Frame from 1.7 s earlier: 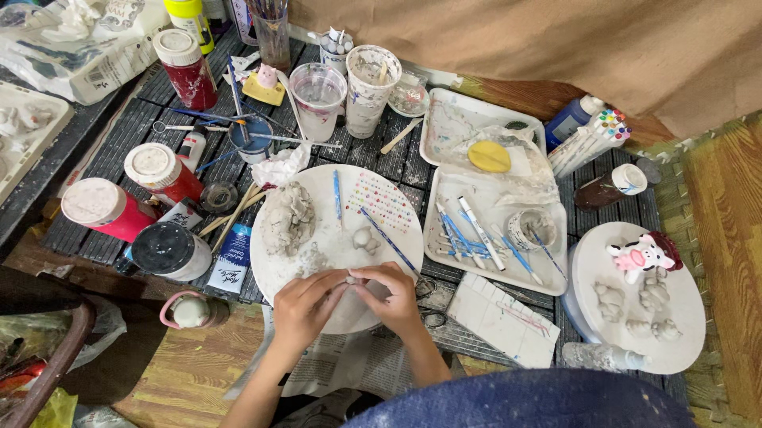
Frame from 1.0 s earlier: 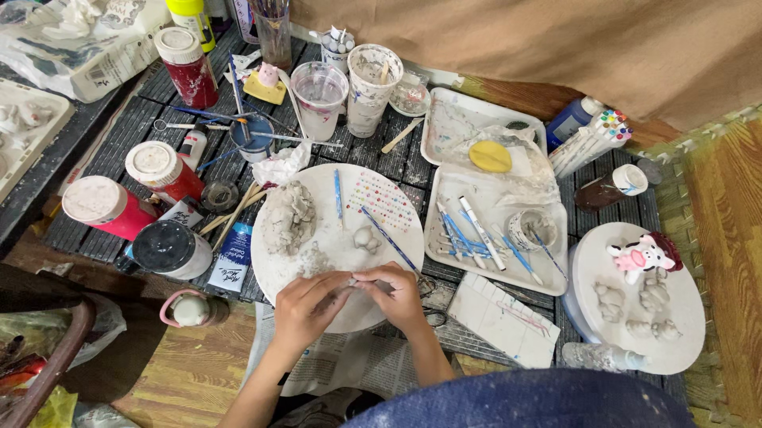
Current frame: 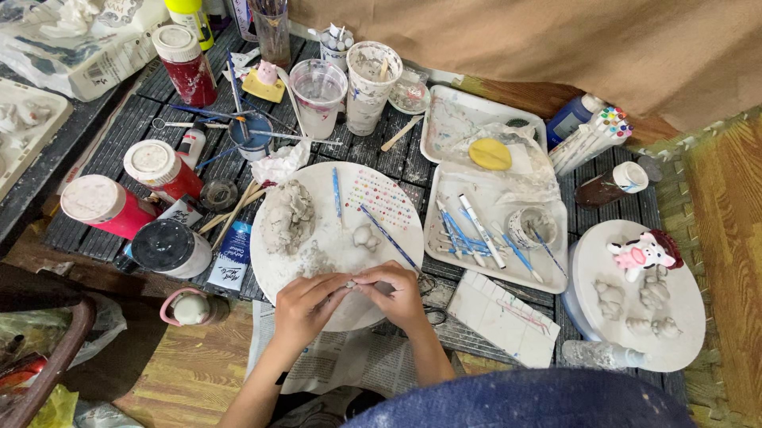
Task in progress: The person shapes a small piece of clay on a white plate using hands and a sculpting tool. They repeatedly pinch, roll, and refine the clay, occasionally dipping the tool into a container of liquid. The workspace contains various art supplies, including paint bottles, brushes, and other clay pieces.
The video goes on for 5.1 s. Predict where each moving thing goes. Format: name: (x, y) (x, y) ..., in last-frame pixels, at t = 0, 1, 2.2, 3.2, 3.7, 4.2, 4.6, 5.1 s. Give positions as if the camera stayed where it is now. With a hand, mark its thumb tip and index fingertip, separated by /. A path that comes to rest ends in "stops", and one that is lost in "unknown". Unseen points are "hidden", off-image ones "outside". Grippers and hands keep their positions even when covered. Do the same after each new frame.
left hand: (345, 292)/(343, 277) (343, 291)/(343, 279) (342, 290)/(341, 277) (344, 289)/(344, 272) (344, 288)/(333, 256) (344, 290)/(336, 261) (346, 291)/(345, 272) (344, 290)/(342, 276)

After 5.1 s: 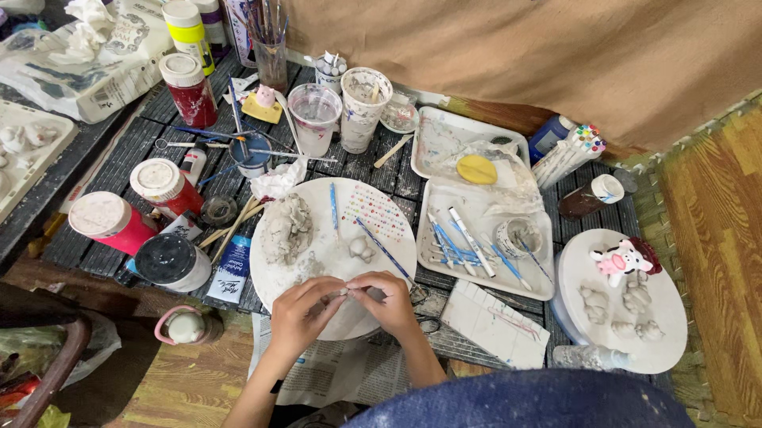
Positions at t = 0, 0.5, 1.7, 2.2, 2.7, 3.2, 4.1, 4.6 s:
small grey clay piece: (345, 290) (343, 291) (339, 288) (344, 296) (345, 292) (340, 293) (328, 284) (327, 284)
left hand: (341, 299)/(339, 286) (341, 302)/(333, 276) (335, 297)/(327, 283) (341, 302)/(338, 287) (338, 302)/(336, 288) (337, 302)/(325, 274) stops
right hand: (351, 292)/(351, 283) (352, 297)/(349, 285) (351, 297)/(348, 282) (350, 296)/(350, 289) (347, 301)/(349, 286) (349, 298)/(349, 287) (373, 289)/(370, 279) (360, 261)/(360, 246)

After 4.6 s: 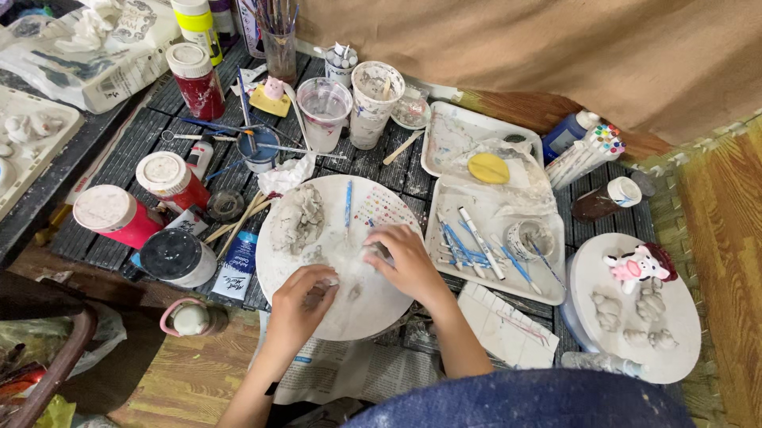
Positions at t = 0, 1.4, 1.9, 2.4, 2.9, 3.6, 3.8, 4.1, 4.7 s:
rounded grey clay figure: (371, 253) (370, 270) (368, 269) (357, 264) (351, 267) (369, 267) (391, 264) (391, 267) (380, 260)
small grey clay piece: (333, 282) (356, 275) (355, 271) hidden hidden hidden hidden hidden (360, 263)
left hand: (335, 290)/(333, 275) (352, 283)/(343, 251) (352, 283)/(343, 247) (341, 280)/(328, 243) (337, 281)/(329, 250) (344, 272)/(346, 259) (360, 280)/(362, 260) (340, 272)/(349, 257) (355, 271)/(352, 254)
right hand: (367, 259)/(368, 244) (375, 276)/(370, 253) (370, 275)/(367, 254) (361, 274)/(358, 251) (353, 277)/(352, 252) (370, 272)/(369, 248) (388, 269)/(390, 247) (382, 274)/(389, 253) (369, 275)/(372, 256)

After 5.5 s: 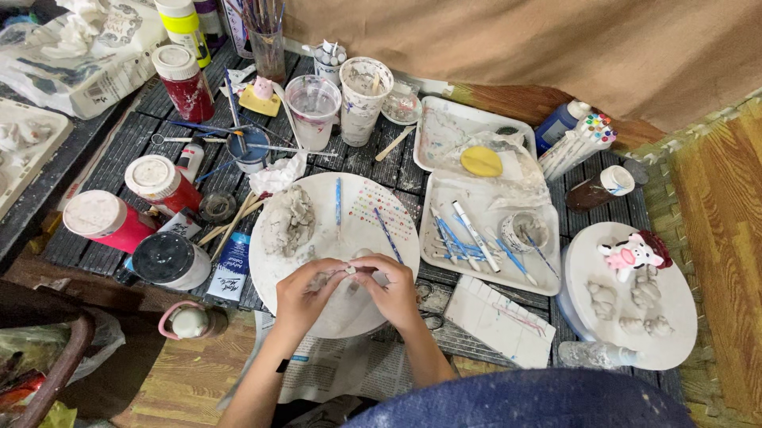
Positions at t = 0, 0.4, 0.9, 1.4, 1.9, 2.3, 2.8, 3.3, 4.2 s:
dark blue paintbrush: (391, 239) (391, 239) (391, 239) (391, 239) (391, 239) (391, 239) (391, 239) (391, 239) (416, 249)
right hand: (356, 276)/(355, 262) (356, 276)/(357, 261) (360, 275)/(361, 263) (362, 274)/(364, 258) (360, 274)/(357, 268) (359, 276)/(356, 267) (359, 278)/(359, 268) (358, 278)/(358, 271) (426, 265)/(421, 247)

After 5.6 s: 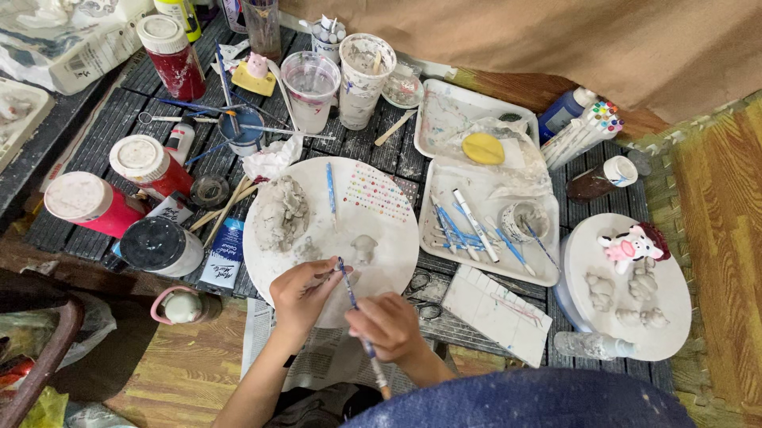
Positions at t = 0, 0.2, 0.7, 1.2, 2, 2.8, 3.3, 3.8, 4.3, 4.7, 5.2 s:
dark blue paintbrush: (363, 327) (434, 286) (393, 233) stops
rounded grey clay figure: (363, 248) (363, 248) (363, 248) (363, 248) (363, 248) (363, 248) (363, 248) (363, 248) (363, 248) (378, 247) (381, 256)
small grey clay piece: (354, 278) (354, 278) (354, 278) hidden hidden hidden hidden hidden (385, 277) (391, 261) (390, 258)
left hand: (340, 270)/(330, 264) (340, 266)/(330, 256) (330, 267)/(332, 250) (338, 271)/(336, 260) (337, 271)/(323, 253) (345, 277)/(333, 259) (344, 277)/(331, 257) (338, 281)/(341, 266) (357, 295)/(356, 265) (373, 268)/(377, 231) (382, 275)/(382, 238)
right hand: (352, 326)/(353, 310) (426, 275)/(412, 271) (406, 263)/(385, 239) (350, 273)/(349, 257) (349, 272)/(354, 251) (353, 273)/(359, 258) (356, 275)/(353, 264) (347, 297)/(358, 279) (378, 284)/(382, 267) (395, 269)/(398, 254) (394, 264)/(396, 253)

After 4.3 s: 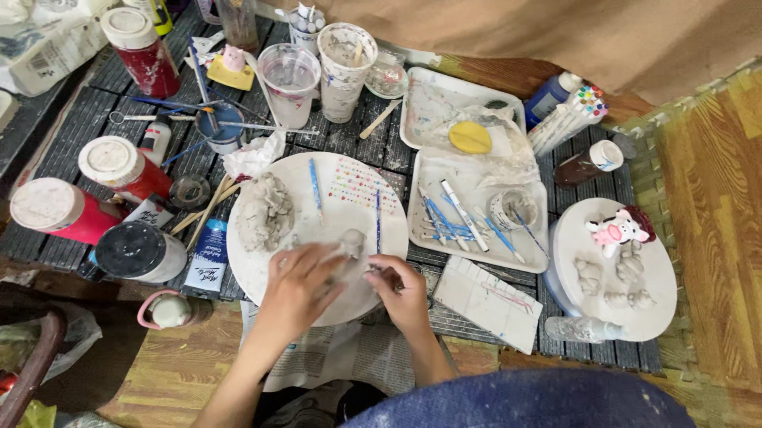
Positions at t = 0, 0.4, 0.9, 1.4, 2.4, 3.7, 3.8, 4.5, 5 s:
dark blue paintbrush: (379, 229) (379, 229) (379, 229) (379, 229) (379, 229) (391, 271) stops
rounded grey clay figure: (351, 244) (364, 241) (368, 250) (372, 252) (361, 245) stops
small grey clay piece: (374, 270) (380, 253) (379, 250) (380, 249) (365, 255) (351, 259) (351, 259) (355, 260) (357, 267)
left hand: (346, 290)/(344, 259) (361, 262)/(364, 224) (370, 269)/(369, 231) (371, 270)/(371, 234) (364, 264)/(368, 244) (348, 266)/(353, 249) (348, 267)/(353, 250) (353, 269)/(357, 250) (358, 275)/(364, 258)
right hand: (366, 278)/(371, 260) (384, 261)/(387, 246) (383, 257)/(384, 245) (384, 256)/(387, 245) (384, 241)/(398, 231) (386, 274)/(387, 267) (387, 273)/(388, 267) (402, 270)/(401, 263) (401, 270)/(400, 264)

